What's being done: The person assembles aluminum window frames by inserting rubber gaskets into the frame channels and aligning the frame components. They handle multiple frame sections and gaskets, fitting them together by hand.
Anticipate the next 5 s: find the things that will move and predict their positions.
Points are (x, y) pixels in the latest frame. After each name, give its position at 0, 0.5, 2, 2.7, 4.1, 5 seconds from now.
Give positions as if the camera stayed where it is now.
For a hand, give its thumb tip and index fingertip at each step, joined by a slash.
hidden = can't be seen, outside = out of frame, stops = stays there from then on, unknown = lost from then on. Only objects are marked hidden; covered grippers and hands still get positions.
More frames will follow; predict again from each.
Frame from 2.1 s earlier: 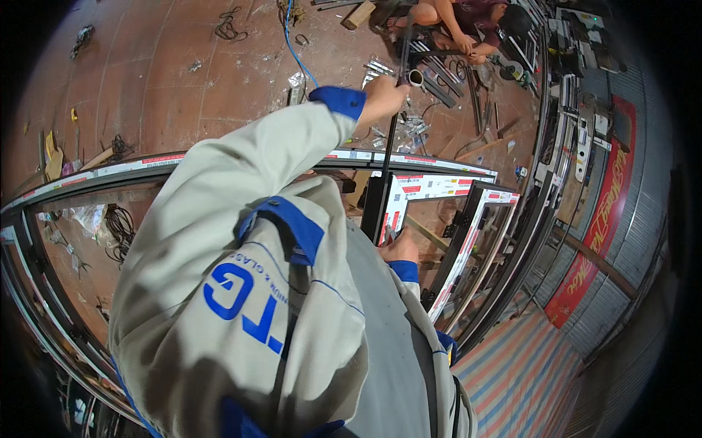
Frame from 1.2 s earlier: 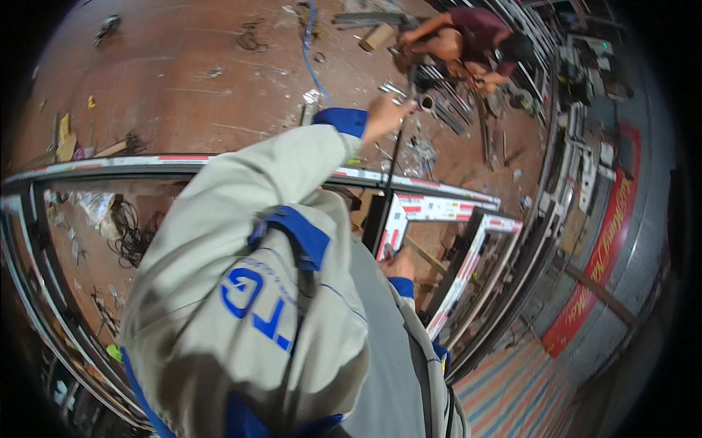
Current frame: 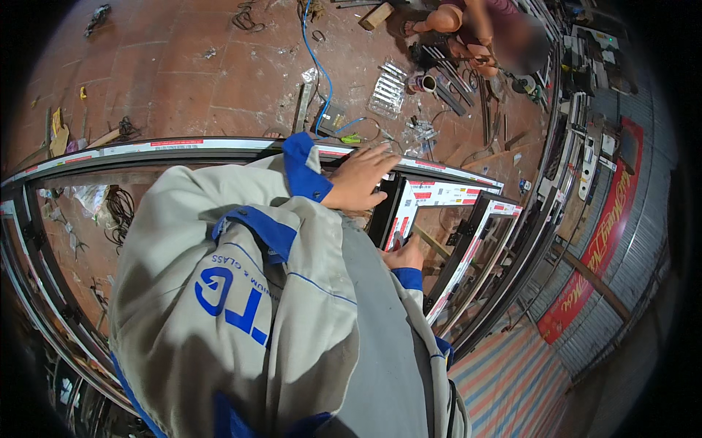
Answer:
slim metal utility knife: (399, 240) (406, 245) (406, 148) stops
wide-profile aluminum sash frame with white tape: (410, 199) (411, 203) (409, 212) (406, 216) (402, 224) (403, 227)
left hand: (383, 192)/(396, 162) (392, 224)/(392, 222) (392, 220)/(379, 219) (400, 212)/(384, 217) (403, 183)/(398, 199) (411, 210)/(393, 209)
right hand: (377, 248)/(408, 239) (381, 255)/(413, 237) (401, 141)/(409, 151) (398, 147)/(413, 159) (392, 160)/(411, 166) (393, 164)/(413, 153)

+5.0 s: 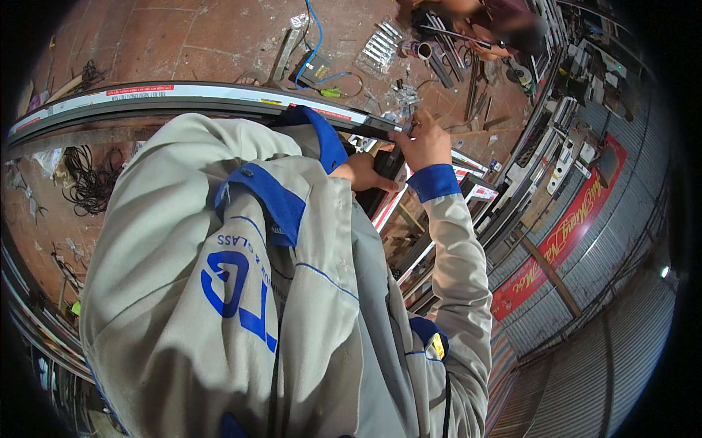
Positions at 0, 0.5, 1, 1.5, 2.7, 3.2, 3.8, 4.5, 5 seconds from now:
slim metal utility knife: (410, 123) (409, 127) (403, 139) (404, 139) (410, 178) (416, 175) (418, 170) (437, 141) hidden
wide-profile aluminum sash frame with white tape: (388, 203) (385, 208) (390, 205) (388, 205) (416, 181) (420, 174) (424, 176) stops
left hand: (402, 188)/(378, 180) (399, 191)/(370, 177) (402, 191)/(381, 180) (402, 193)/(370, 180) (394, 218)/(383, 204) (402, 211)/(385, 205) (404, 220)/(386, 202) (402, 212)/(384, 198) (405, 219)/(388, 205)
right hand: (390, 135)/(412, 127) (394, 133)/(408, 130) (404, 134)/(410, 133) (401, 130)/(408, 132) (424, 146)/(426, 163) (431, 144)/(434, 168) (434, 138)/(435, 159) (422, 167)/(431, 170) (418, 163)/(432, 162)

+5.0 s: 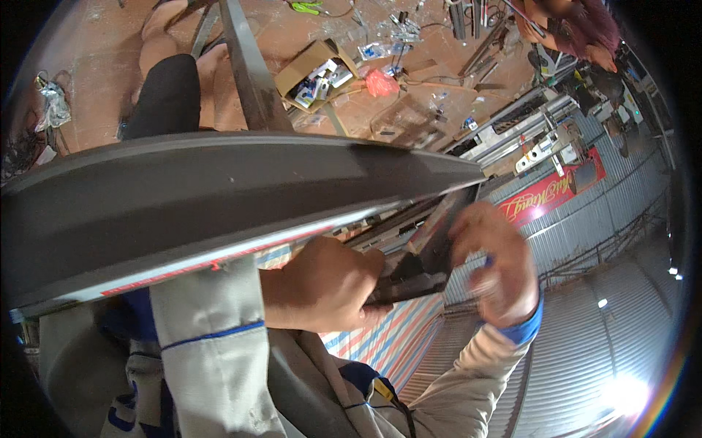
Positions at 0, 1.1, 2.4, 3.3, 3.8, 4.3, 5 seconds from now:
wide-profile aluminum sash frame with white tape: (426, 252) (365, 243) (269, 249) (269, 246) (261, 245) (245, 250) (244, 281)
left hand: (382, 310)/(362, 274) (359, 248)/(349, 218) (341, 176)/(309, 161) (310, 95)/(336, 72) (351, 95)/(323, 83) (407, 140)/(472, 161) (272, 211)/(319, 209)
right hand: (440, 279)/(458, 259) (391, 279)/(450, 254) (265, 236)/(262, 212) (265, 251)/(253, 220) (251, 239)/(243, 207) (259, 238)/(242, 204) (174, 195)/(161, 188)

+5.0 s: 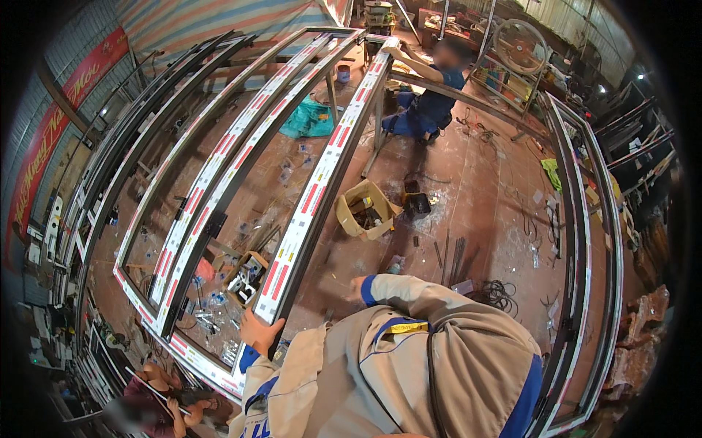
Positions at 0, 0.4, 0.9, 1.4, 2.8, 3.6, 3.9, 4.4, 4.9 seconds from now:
wide-profile aluminum sash frame with white tape: (324, 175) (336, 145) (338, 137) (345, 131) (335, 147) (359, 119) (365, 100) (370, 97) (366, 103)
left hand: (280, 322)/(251, 308) (277, 316)/(245, 308) (293, 269)/(262, 260) (294, 265)/(264, 257) (295, 266)/(263, 258) (334, 189)/(312, 192) (343, 168)/(322, 170) (343, 165)/(324, 172) (340, 152)/(321, 158)
right hand: (346, 301)/(356, 299) (413, 285)/(418, 281) (425, 281)/(431, 280) (426, 291)/(431, 291) (422, 292)/(427, 290) (379, 155)/(376, 129) (385, 164)/(370, 137) (401, 131)/(381, 114) (400, 98)/(389, 84)

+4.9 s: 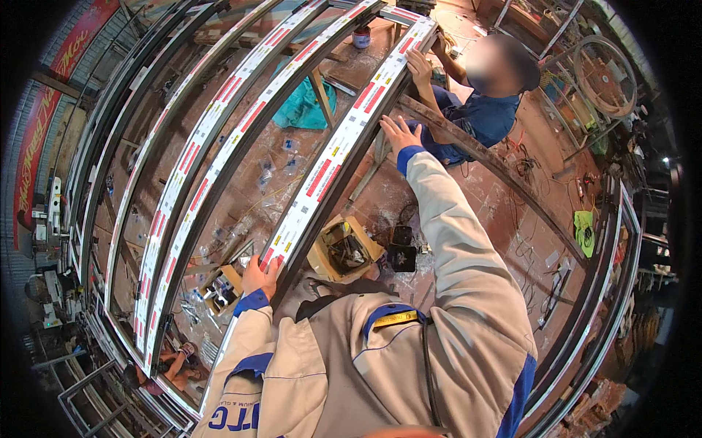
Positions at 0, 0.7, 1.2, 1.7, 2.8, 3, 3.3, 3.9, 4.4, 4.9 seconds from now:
wide-profile aluminum sash frame with white tape: (335, 157) (338, 141) (333, 149) (333, 145) (321, 172) (320, 180) (318, 180) (318, 203) (323, 236) (312, 270)
narrow-profile aluminum sash frame with white tape: (219, 159) (219, 159) (219, 159) (219, 159) (219, 159) (219, 159) (219, 159) (219, 159) (219, 159) (224, 210)
left hand: (275, 259)/(256, 255) (273, 259)/(256, 254) (271, 261)/(256, 259) (271, 259)/(255, 256) (272, 259)/(256, 256) (273, 260)/(256, 257) (273, 260)/(257, 259) (284, 252)/(270, 253) (192, 306)/(171, 307) (178, 333)/(159, 314)
right hand: (394, 146)/(381, 120) (388, 134)/(385, 112) (378, 162)/(377, 125) (377, 165)/(375, 126) (383, 172)/(364, 152) (392, 150)/(375, 128) (365, 203)/(349, 173) (354, 237)/(335, 213) (319, 229)/(321, 220) (221, 202)/(233, 203)

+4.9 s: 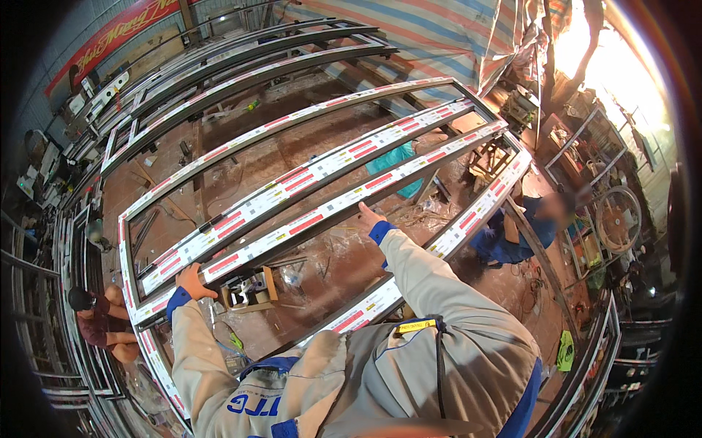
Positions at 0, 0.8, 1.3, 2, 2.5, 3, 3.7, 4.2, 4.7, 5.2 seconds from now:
narrow-profile aluminum sash frame with white tape: (318, 215) (296, 233) (362, 265) (345, 280) (352, 306) (351, 314) (328, 306) (330, 295) (338, 305) (337, 321)
left hand: (215, 298)/(199, 266) (215, 309)/(202, 278) (264, 372)/(231, 352) (273, 368)/(242, 349) (266, 384)/(239, 362) (263, 384)/(240, 363) (275, 370)/(256, 350) (285, 364)/(266, 346) (284, 370)/(267, 350) (285, 370)/(271, 349)
right hand: (359, 201)/(356, 210) (387, 177)/(376, 178) (421, 214)/(414, 209) (418, 216)/(411, 212) (437, 235)/(427, 231) (435, 250)/(427, 247) (421, 252)/(415, 255) (359, 300)/(365, 288) (357, 308)/(361, 292) unknown

